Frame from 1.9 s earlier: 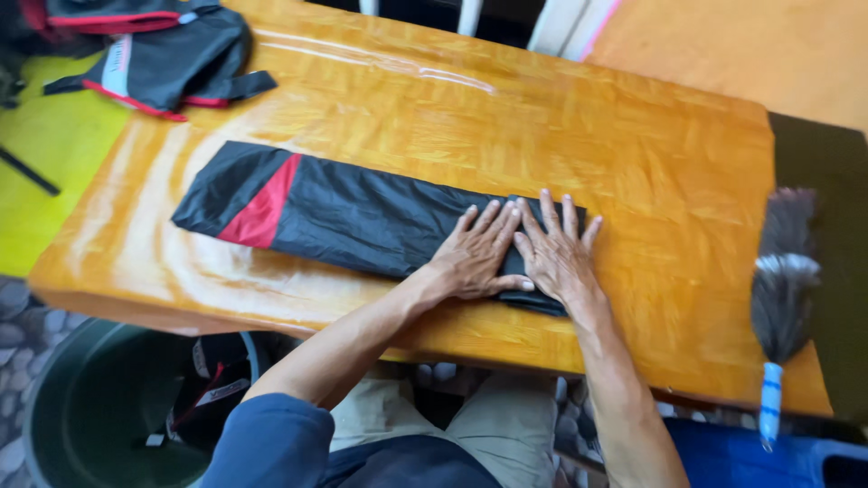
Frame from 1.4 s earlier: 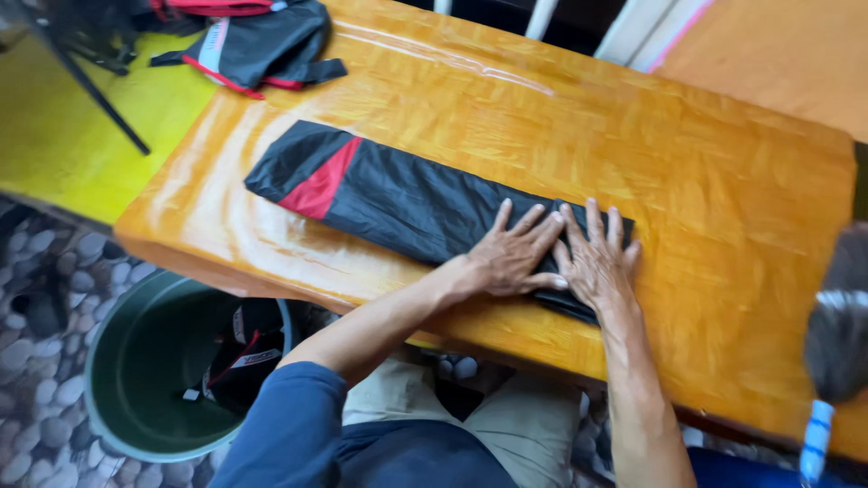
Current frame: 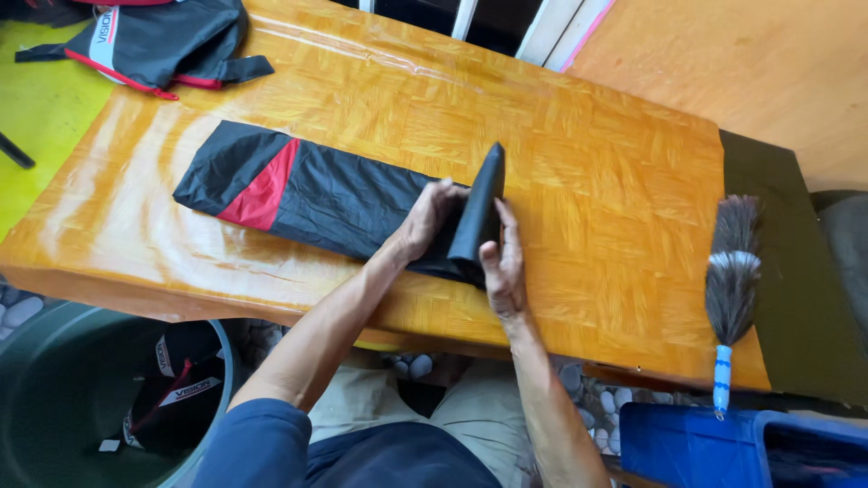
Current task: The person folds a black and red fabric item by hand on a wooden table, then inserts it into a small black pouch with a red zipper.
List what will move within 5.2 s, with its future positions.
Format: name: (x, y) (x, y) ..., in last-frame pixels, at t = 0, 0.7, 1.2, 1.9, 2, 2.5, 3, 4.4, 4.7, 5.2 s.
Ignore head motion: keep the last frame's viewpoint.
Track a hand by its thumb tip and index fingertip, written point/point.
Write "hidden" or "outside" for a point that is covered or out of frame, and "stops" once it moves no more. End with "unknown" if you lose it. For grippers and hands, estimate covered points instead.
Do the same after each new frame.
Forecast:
black and red fabric item: (353, 203) (345, 201) (359, 208) (370, 206) (393, 213) (411, 220) (417, 225) (411, 228) (416, 225) (479, 243)
left hand: (463, 188)/(488, 196) (454, 193)/(434, 164) (313, 224)/(212, 210) (328, 203)/(310, 192) (341, 231)/(340, 231) (365, 246)/(380, 217) (438, 176)/(408, 210) (421, 242)/(428, 188) (443, 251)/(429, 197) (500, 269)/(481, 224)
right hand: (488, 251)/(500, 202) (459, 188)/(466, 169) (440, 201)/(458, 178) (427, 209)/(447, 179) (427, 207)/(446, 179) (432, 210)/(445, 178) (432, 214)/(445, 179) (426, 207)/(443, 178) (439, 213)/(471, 166) (564, 265)/(552, 230)

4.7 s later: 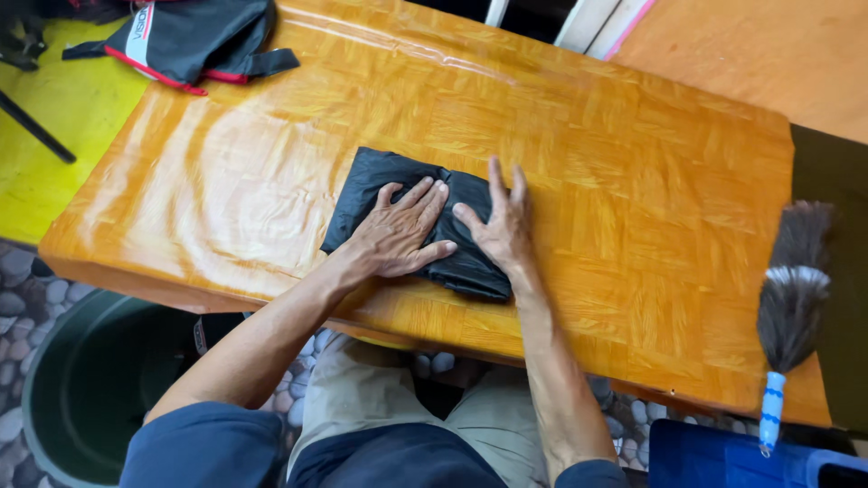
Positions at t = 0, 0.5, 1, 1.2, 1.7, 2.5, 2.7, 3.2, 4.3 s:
black and red fabric item: (431, 228) (497, 251) (491, 243) (494, 242) (488, 242) (488, 241) (466, 244) (449, 250) (443, 251)
left hand: (457, 258)/(446, 198) (517, 280)/(501, 229) (485, 258)/(491, 191) (497, 274)/(508, 224) (486, 297)/(492, 238) (481, 290)/(504, 231) (480, 289)/(502, 218) (476, 284)/(499, 227) (443, 201)/(410, 212)
right hand: (457, 215)/(494, 165) (588, 282)/(578, 241) (486, 280)/(529, 266) (513, 281)/(533, 268) (507, 281)/(530, 264) (490, 286)/(529, 246) (466, 293)/(494, 245) (471, 288)/(467, 234) (419, 254)/(432, 224)

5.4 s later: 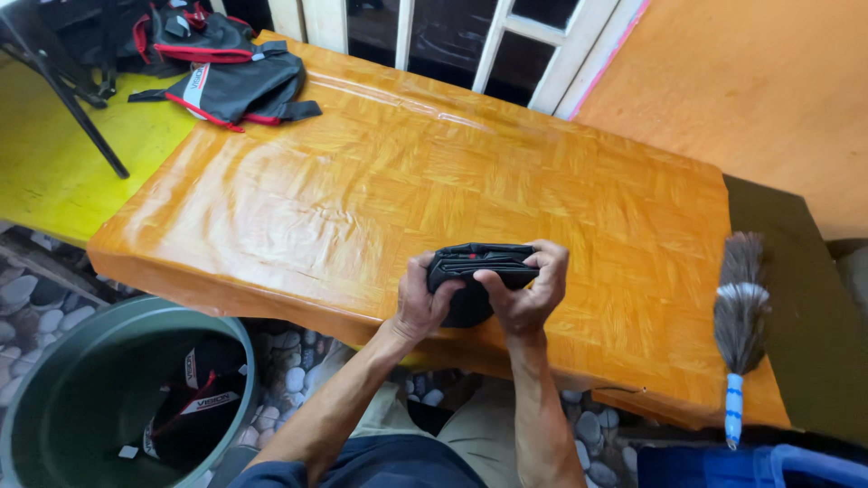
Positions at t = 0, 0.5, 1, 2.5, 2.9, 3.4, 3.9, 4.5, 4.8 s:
black and red fabric item: (477, 274) (456, 255) (451, 253) (459, 279) (459, 252) (460, 257) (465, 249) (441, 265) (437, 255)
left hand: (462, 295)/(437, 267) (439, 215)/(407, 180) (428, 219)/(433, 204) (472, 198)/(455, 223) (450, 208)/(425, 207) (442, 196)/(438, 209) (470, 221)/(439, 233) (444, 206)/(433, 213) (434, 209)/(438, 202)
right hand: (477, 287)/(530, 272) (453, 209)/(465, 190) (438, 241)/(450, 215) (459, 245)/(478, 243) (487, 212)/(490, 229) (486, 209)/(488, 246) (500, 212)/(491, 244) (449, 202)/(446, 212) (433, 195)/(439, 196)

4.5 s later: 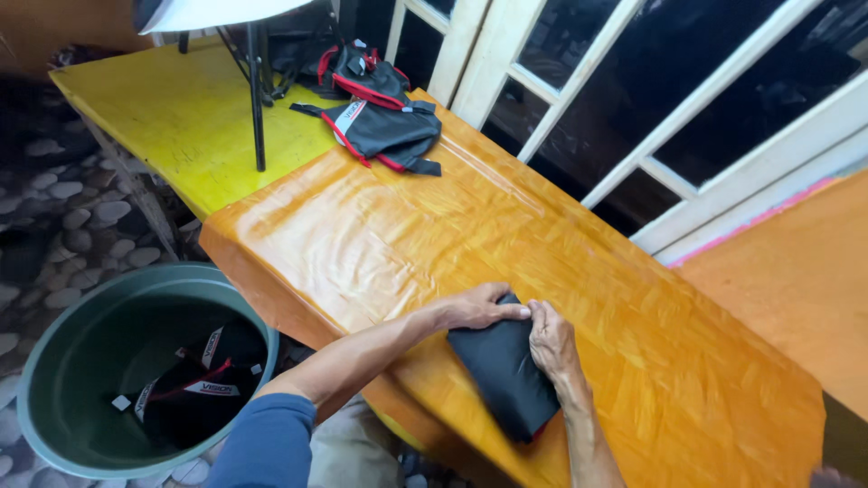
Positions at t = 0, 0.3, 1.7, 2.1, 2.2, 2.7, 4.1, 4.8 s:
black and red fabric item: (505, 369) (504, 357) (511, 406) (504, 415) (491, 396) hidden (528, 414) (547, 432)
black pouch with red zipper: (380, 130) (380, 130) (495, 254) (443, 249) (355, 229) (323, 140) (330, 170) (330, 170)
black pouch with red zipper: (404, 155) (404, 155) (404, 155) (404, 155) (404, 155) (404, 155) (404, 155) (425, 235)
left hand: (534, 315)/(516, 314) (522, 313)/(524, 304) (539, 350)/(534, 345) (542, 370)/(533, 367) (537, 378)/(560, 383) (528, 390)/(535, 391) (560, 374)/(561, 364) (497, 310)/(510, 309)
right hand: (536, 309)/(526, 315) (520, 294)/(524, 296) (526, 281)/(525, 281) (493, 265)/(494, 273) (413, 233)/(412, 233) (345, 137)/(336, 95) (518, 395)/(517, 376) (544, 409)/(547, 400)

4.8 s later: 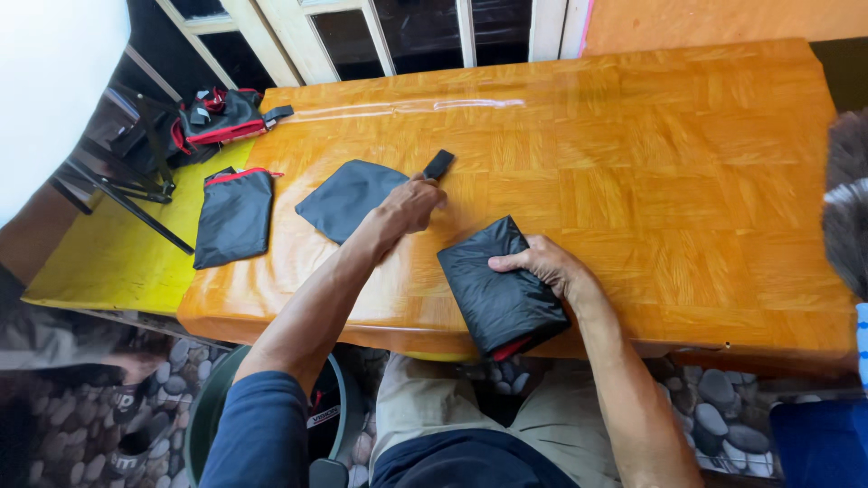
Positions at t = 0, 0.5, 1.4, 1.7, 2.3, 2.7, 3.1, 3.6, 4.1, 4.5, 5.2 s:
black and red fabric item: (502, 289) (496, 288) (484, 287) (486, 282) (491, 257) (484, 267) (488, 249) (482, 292) hidden hidden hidden
black pouch with red zipper: (359, 203) (350, 213) (368, 240) (364, 226) (403, 203) (391, 205) (444, 145) (467, 211) (495, 251) (495, 229) (476, 223)
left hand: (424, 222)/(436, 212) (423, 203)/(425, 193) (421, 223)/(426, 217) (409, 209)/(425, 184) (443, 181)/(445, 171) (450, 207)/(453, 202) (438, 232)/(372, 185) (490, 279)/(477, 251) (479, 313)/(471, 279) (474, 275)/(467, 239) (468, 275)/(466, 260)
right hand: (484, 273)/(491, 263) (482, 272)/(487, 264) (469, 268)/(481, 253) (470, 271)/(480, 244) (461, 249)/(465, 198) (453, 256)/(462, 209) (484, 239)/(500, 207) (527, 289)/(568, 188) (521, 296)/(536, 271) (511, 259)/(528, 227) (536, 278)/(537, 280)

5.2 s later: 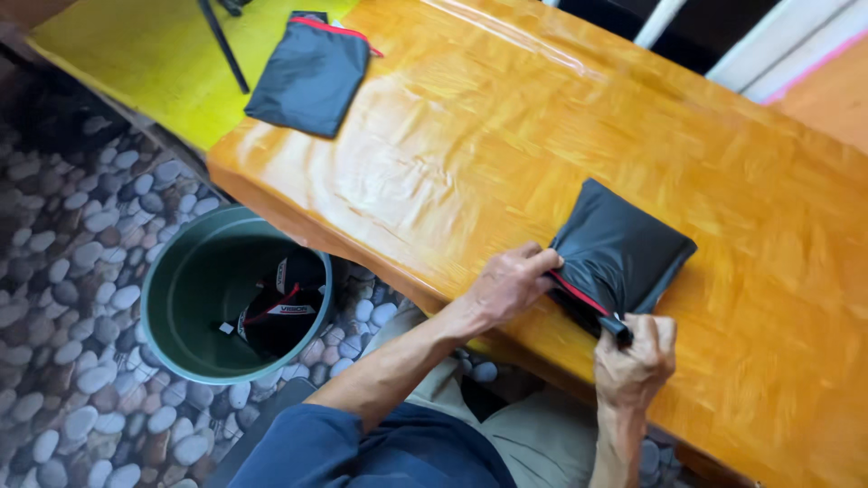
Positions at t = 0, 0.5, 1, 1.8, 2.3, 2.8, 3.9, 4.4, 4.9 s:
black pouch with red zipper: (621, 253) (630, 263) (622, 251) (628, 247) (624, 253) (622, 255) (627, 280) stops
left hand: (554, 287)/(562, 271) (558, 299)/(566, 278) (560, 293)/(563, 280) (577, 304)/(594, 278) (567, 295)/(587, 274) (561, 290)/(587, 278) (641, 259)/(659, 222) (635, 240)/(643, 215) (631, 238)/(629, 224)
right hand: (620, 326)/(623, 331) (638, 285)/(691, 250) (586, 261)/(632, 228) (590, 239)/(630, 209) (588, 281)/(616, 240) (590, 315)/(610, 284) (661, 306)/(673, 257) (647, 302)/(640, 224) (629, 294)/(653, 236)

